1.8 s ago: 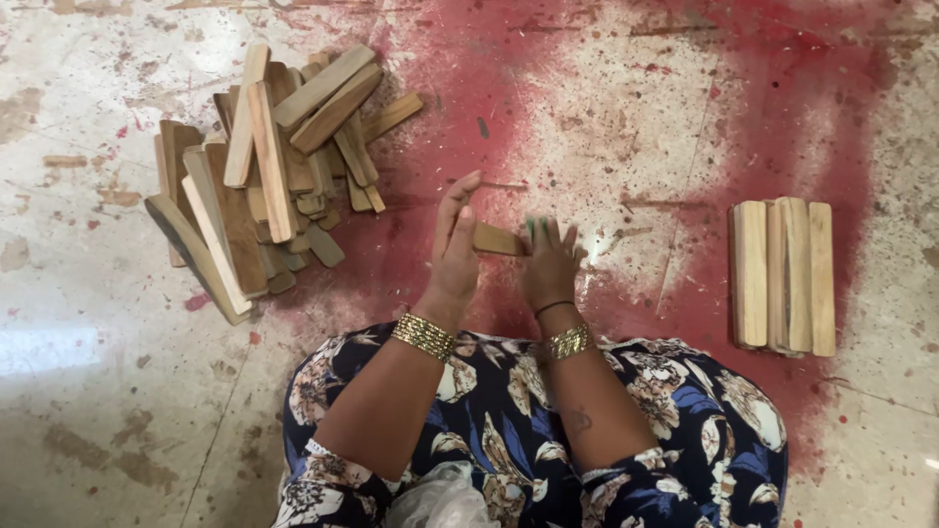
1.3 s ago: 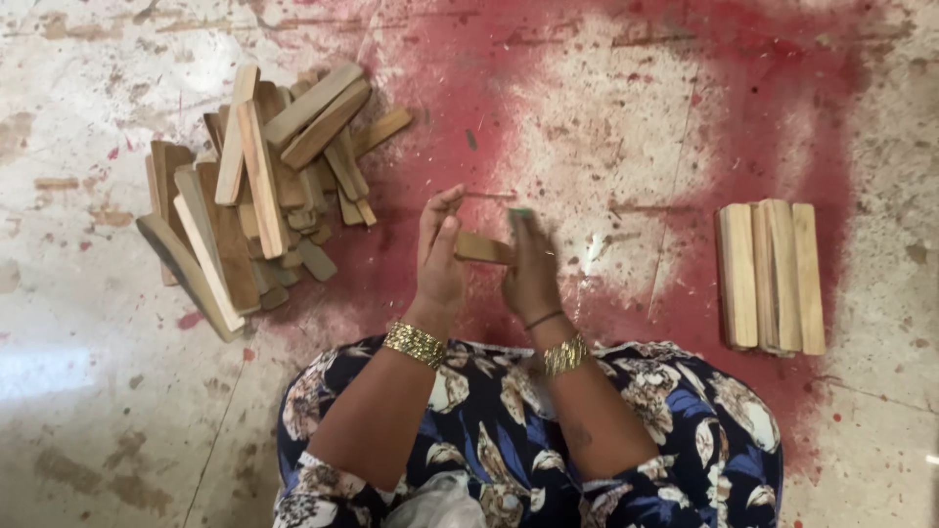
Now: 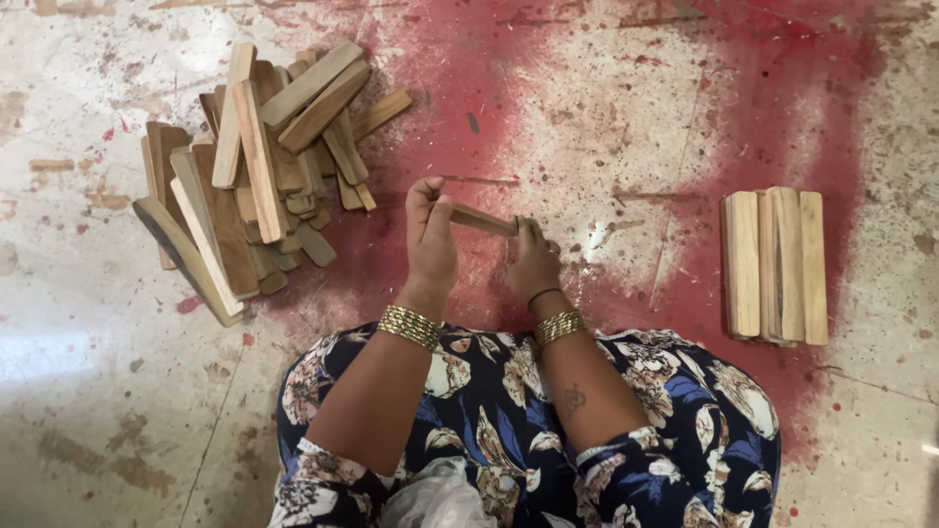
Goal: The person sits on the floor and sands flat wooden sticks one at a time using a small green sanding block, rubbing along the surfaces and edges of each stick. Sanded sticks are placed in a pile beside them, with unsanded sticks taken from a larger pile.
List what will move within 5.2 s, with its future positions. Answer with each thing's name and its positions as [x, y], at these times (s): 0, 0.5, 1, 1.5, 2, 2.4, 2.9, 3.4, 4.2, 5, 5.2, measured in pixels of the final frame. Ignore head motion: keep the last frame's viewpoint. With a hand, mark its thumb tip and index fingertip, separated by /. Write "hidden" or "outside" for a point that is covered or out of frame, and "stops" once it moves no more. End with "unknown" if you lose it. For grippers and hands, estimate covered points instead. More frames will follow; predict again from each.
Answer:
small green sanding block: [518, 224] [513, 217] [512, 223] [523, 215] [502, 223] [514, 229] [519, 230] [517, 230] [484, 211] stops
left hand: [445, 201]/[439, 182] [461, 203]/[456, 188] [461, 214]/[449, 208] [463, 207]/[460, 188] [451, 204]/[461, 181] [438, 199]/[445, 183] [441, 201]/[449, 188] [444, 198]/[444, 189] [452, 202]/[451, 207] [457, 198]/[456, 203] [448, 200]/[447, 205]
right hand: [508, 257]/[506, 210] [496, 258]/[502, 207] [501, 262]/[502, 214] [505, 257]/[515, 209] [489, 257]/[498, 211] [498, 253]/[508, 215] [488, 239]/[477, 245] [509, 258]/[512, 211] [496, 255]/[490, 196] [504, 256]/[499, 199] [502, 248]/[497, 199]

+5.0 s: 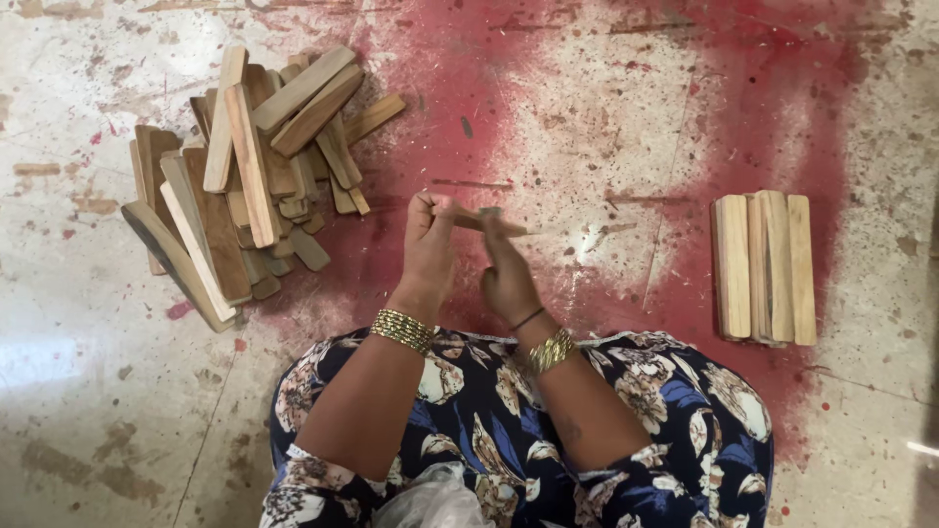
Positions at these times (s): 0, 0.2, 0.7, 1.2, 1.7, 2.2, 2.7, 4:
flat wooden stick: [480, 221] [476, 224] [478, 226] [482, 228] [474, 228] [460, 219] [426, 211] [537, 265]
small green sanding block: [489, 216] [483, 215] [491, 215] [479, 218] [508, 219] [505, 225] [484, 219] [550, 163]
left hand: [450, 202]/[449, 207] [441, 204]/[440, 209] [446, 207]/[444, 212] [436, 207]/[439, 188] [445, 213]/[441, 177] [399, 209]/[452, 189] [354, 202]/[404, 186] [525, 245]/[543, 255]
right hand: [497, 259]/[492, 203] [496, 252]/[490, 203] [502, 243]/[504, 198] [487, 236]/[484, 206] [510, 237]/[510, 198] [509, 250]/[504, 211] [510, 263]/[491, 220] [544, 183]/[537, 140]

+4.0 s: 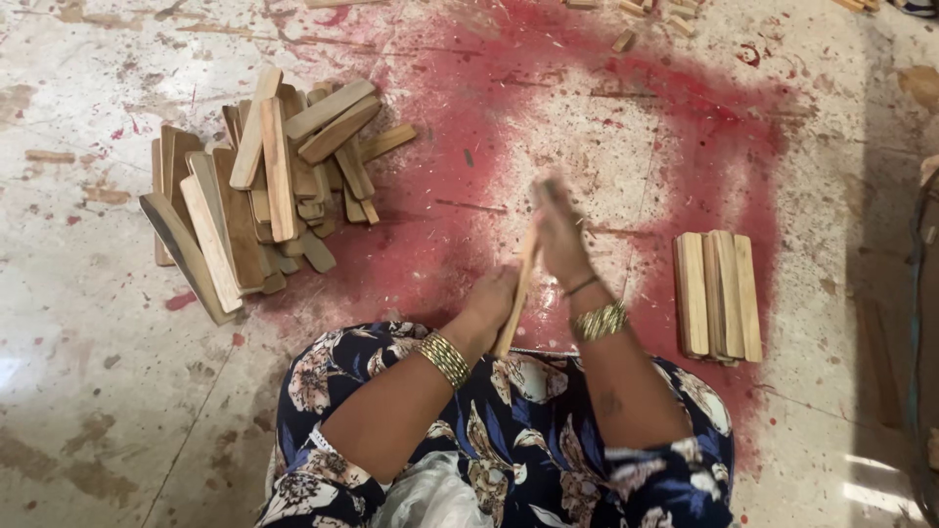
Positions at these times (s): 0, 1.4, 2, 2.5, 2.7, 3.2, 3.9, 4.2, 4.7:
flat wooden stick: [521, 289] [462, 243] [494, 250] [595, 316] [649, 298] [685, 298] [696, 293] stops
small green sanding block: [540, 195] [489, 283] [486, 285] [684, 287] [721, 309] [730, 312] [716, 300] [680, 270] [550, 269]
left hand: [512, 269]/[527, 281] [461, 243]/[467, 245] [480, 257]/[488, 253] [561, 308]/[575, 312] [616, 302]/[608, 286] [649, 321]/[639, 295] [650, 322]/[644, 291] [617, 304]/[611, 279] [494, 213]/[491, 205]
right hand: [534, 212]/[529, 175] [502, 288]/[497, 269] [495, 279]/[484, 256] [702, 263]/[684, 249] [719, 297]/[724, 283] [720, 309]/[725, 303] [707, 299]/[711, 292] [662, 271]/[681, 251] [540, 281]/[542, 253]

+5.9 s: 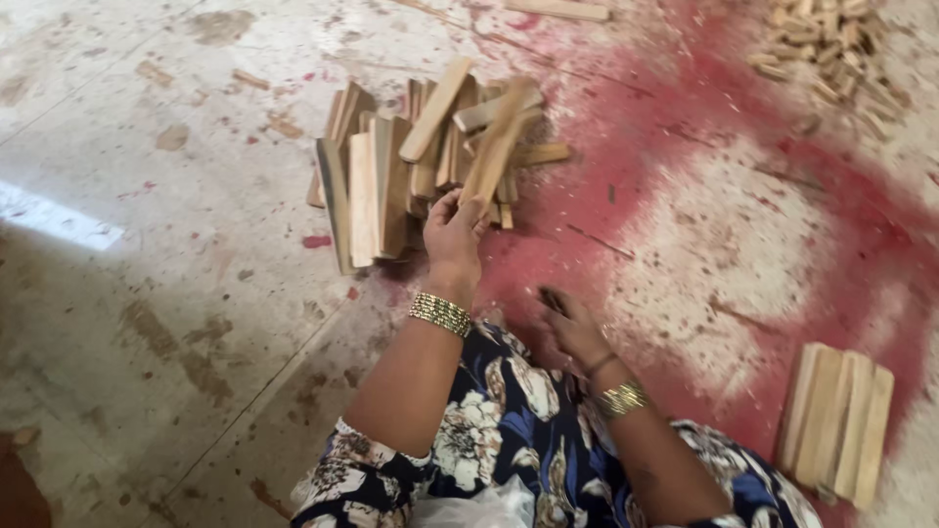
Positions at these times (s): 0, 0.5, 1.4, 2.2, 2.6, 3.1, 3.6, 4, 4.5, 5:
small green sanding block: [553, 302] [640, 323] [545, 297] [595, 308] [586, 301] [589, 301] [597, 306] [578, 292] [586, 296] [590, 295]
flat wooden stick: [494, 151] [603, 300] [589, 290] [583, 291] [573, 289] [580, 287] [584, 289] [576, 288] stops
left hand: [473, 199]/[464, 194] [575, 269]/[568, 267] [542, 255]/[553, 249] [537, 243]/[559, 253] [533, 239]/[551, 246] [535, 234]/[552, 237] [537, 233]/[561, 236] [527, 235]/[553, 242] stops
right hand: [541, 305]/[538, 281] [618, 323]/[647, 286] [549, 322]/[553, 284] [570, 323]/[563, 290] [572, 320]/[576, 278] [568, 314]/[564, 276] [565, 315]/[561, 289] [562, 313]/[557, 279] [571, 313]/[563, 280] [573, 296]/[559, 286]

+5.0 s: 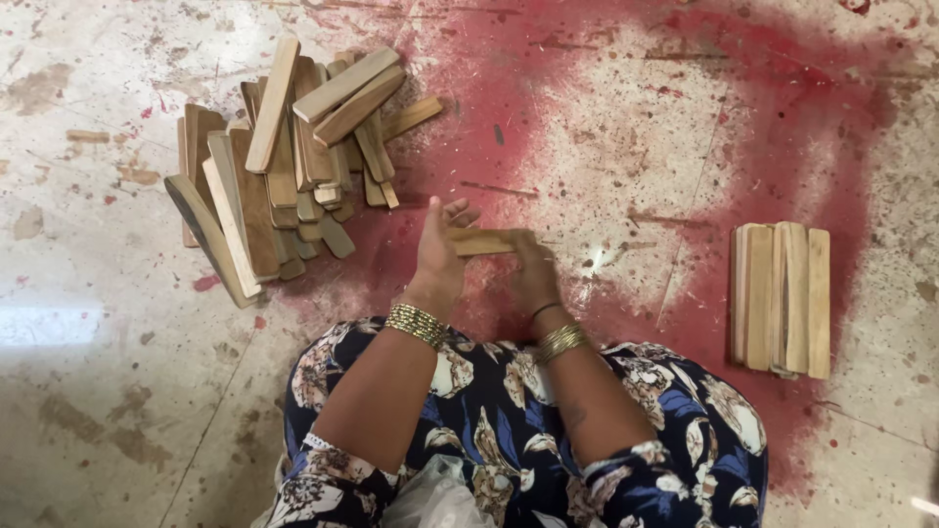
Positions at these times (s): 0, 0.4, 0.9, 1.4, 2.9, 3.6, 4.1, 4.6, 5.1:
small green sanding block: [521, 242] [478, 242] [475, 231] [494, 227] [498, 230] [523, 257] [518, 254] [534, 251] [533, 248]
left hand: [435, 200]/[468, 203] [426, 200]/[458, 200] [450, 212]/[441, 191] [464, 225]/[452, 218] [472, 227]/[466, 225] [458, 211]/[459, 197] [444, 202]/[444, 201] [454, 203]/[466, 206] [446, 203]/[474, 195]
right hand: [504, 248]/[489, 241] [503, 268]/[480, 228] [494, 270]/[487, 221] [491, 268]/[499, 222] [499, 268]/[506, 222] [508, 287]/[523, 240] [502, 285]/[520, 237] [513, 269]/[527, 229] [505, 255]/[509, 223]

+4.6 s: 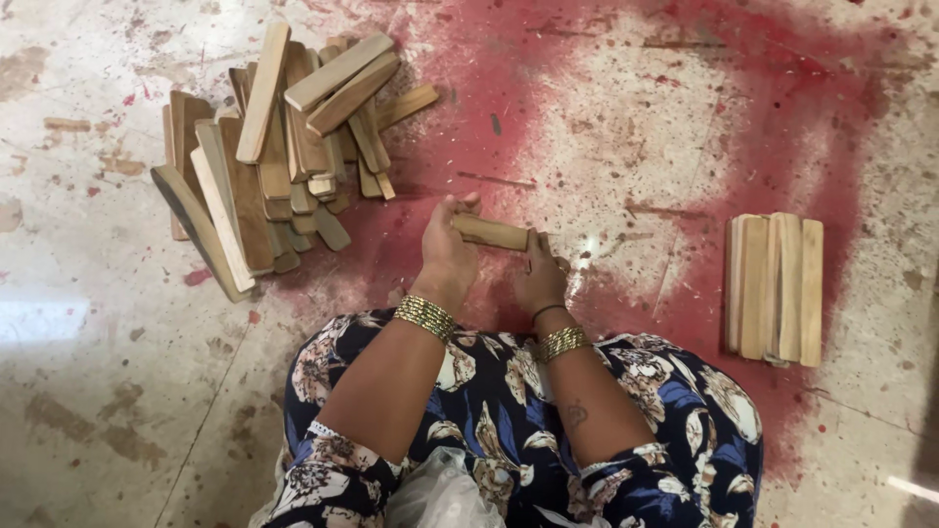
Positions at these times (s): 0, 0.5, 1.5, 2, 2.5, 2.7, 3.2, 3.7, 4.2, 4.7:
small green sanding block: [530, 242] [528, 239] [520, 242] [517, 239] [518, 241] [501, 234] [500, 233] [495, 232] stops
left hand: [449, 194]/[461, 197] [441, 193]/[469, 185] [444, 200]/[461, 188] [449, 203]/[467, 197] [447, 200]/[474, 194] [452, 198]/[479, 188] [448, 197]/[472, 181] [447, 194]/[469, 178] [455, 199]/[478, 184] [471, 203]/[481, 180]
right hand: [509, 260]/[523, 220] [501, 247]/[505, 214] [505, 273]/[497, 232] [503, 257]/[502, 222] [502, 265]/[499, 240] [500, 248]/[488, 208] [504, 261]/[485, 226] [505, 268]/[485, 229] [500, 254]/[479, 206] [501, 253]/[485, 209]

